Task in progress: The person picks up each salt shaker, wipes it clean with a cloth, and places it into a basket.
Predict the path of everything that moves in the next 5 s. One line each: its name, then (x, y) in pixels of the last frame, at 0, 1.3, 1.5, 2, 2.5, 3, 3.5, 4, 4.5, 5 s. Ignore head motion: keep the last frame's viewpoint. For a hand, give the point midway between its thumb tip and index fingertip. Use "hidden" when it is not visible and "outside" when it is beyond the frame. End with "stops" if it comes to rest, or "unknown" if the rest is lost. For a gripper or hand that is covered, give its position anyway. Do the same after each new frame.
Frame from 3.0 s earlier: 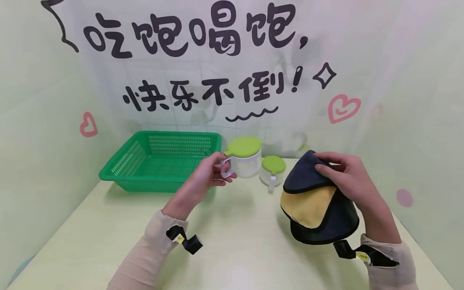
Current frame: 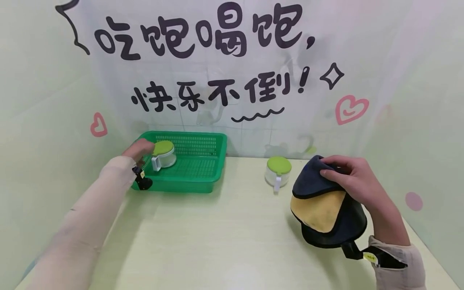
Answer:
salt shaker with green lid: (278, 172) (278, 172) (278, 172) (278, 172) (280, 172) (278, 172) (273, 176) (267, 175) (264, 169) (262, 166)
navy and yellow cloth: (328, 203) (335, 205) (337, 206) (337, 206) (336, 207) (336, 206) (336, 206) (326, 208) (317, 210) (303, 211)
left hand: (144, 148) (261, 179) (267, 180) (276, 181) (281, 180) (271, 177) (259, 177) (250, 174) (246, 172) (246, 171)
right hand: (313, 167) (316, 169) (317, 169) (317, 169) (317, 170) (316, 170) (315, 170) (302, 173) (289, 177) (275, 182)

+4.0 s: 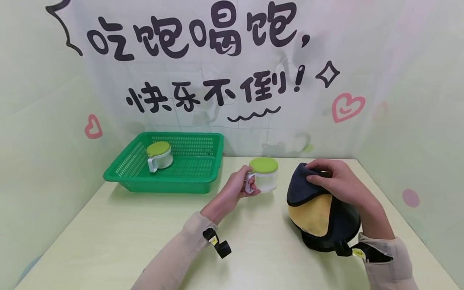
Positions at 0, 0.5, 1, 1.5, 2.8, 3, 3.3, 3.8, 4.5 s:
salt shaker with green lid: (263, 175) (259, 169) (258, 167) (265, 170) stops
navy and yellow cloth: (322, 208) (313, 210) (299, 211) (292, 215) (291, 217) (292, 220) (293, 222) (295, 217) (295, 223)
right hand: (298, 173) (285, 177) (271, 182) (263, 188) (263, 188) (262, 193) (262, 197) (265, 188) (264, 197)

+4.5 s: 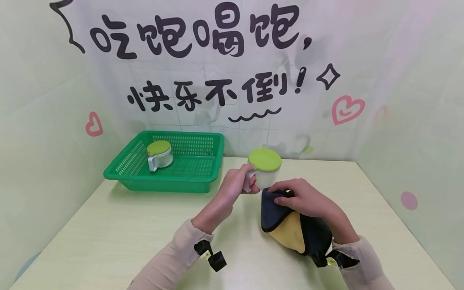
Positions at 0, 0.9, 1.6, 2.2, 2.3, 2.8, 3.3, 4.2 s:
right hand: (265, 197) (271, 186) (268, 195) (273, 184) (273, 184) (270, 194) (274, 189) (273, 194)

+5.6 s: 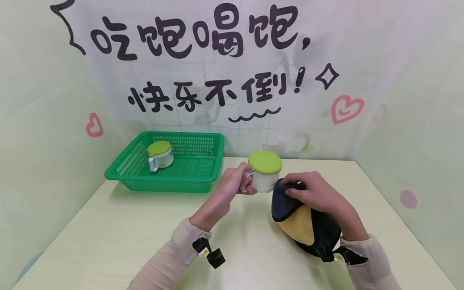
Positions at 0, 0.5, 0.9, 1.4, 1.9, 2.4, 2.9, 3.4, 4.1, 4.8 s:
salt shaker with green lid: (265, 171) (265, 170) (265, 169) (267, 174) (268, 175) (267, 175) (267, 176) (267, 178) (270, 191) (275, 213)
navy and yellow cloth: (305, 218) (304, 212) (305, 216) (307, 210) (307, 210) (309, 211) (307, 209) (307, 210) (306, 214) (303, 224)
left hand: (242, 175) (242, 174) (243, 173) (243, 176) (242, 176) (241, 175) (240, 175) (239, 175) (238, 180) (250, 194)
right hand: (276, 188) (279, 181) (278, 184) (282, 177) (281, 180) (282, 179) (282, 178) (282, 178) (279, 181) (268, 196)

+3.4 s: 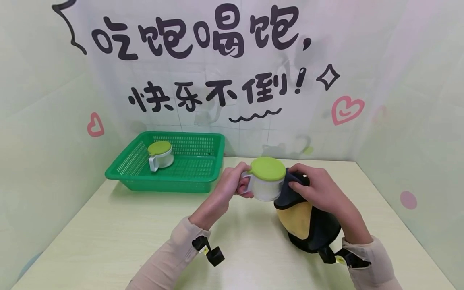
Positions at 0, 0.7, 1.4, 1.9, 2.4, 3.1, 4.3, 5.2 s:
salt shaker with green lid: (267, 179) (270, 192) (275, 215) (274, 217) (269, 204) (259, 171) (203, 146) (190, 153)
navy and yellow cloth: (307, 211) (305, 215) (302, 226) (303, 228) (302, 224) (307, 218) (314, 213) (314, 211)
left hand: (239, 176) (238, 180) (250, 195) (252, 197) (246, 184) (232, 169) (188, 143) (181, 147)
right hand: (282, 179) (279, 182) (268, 197) (265, 200) (272, 191) (279, 184) (289, 178) (291, 177)

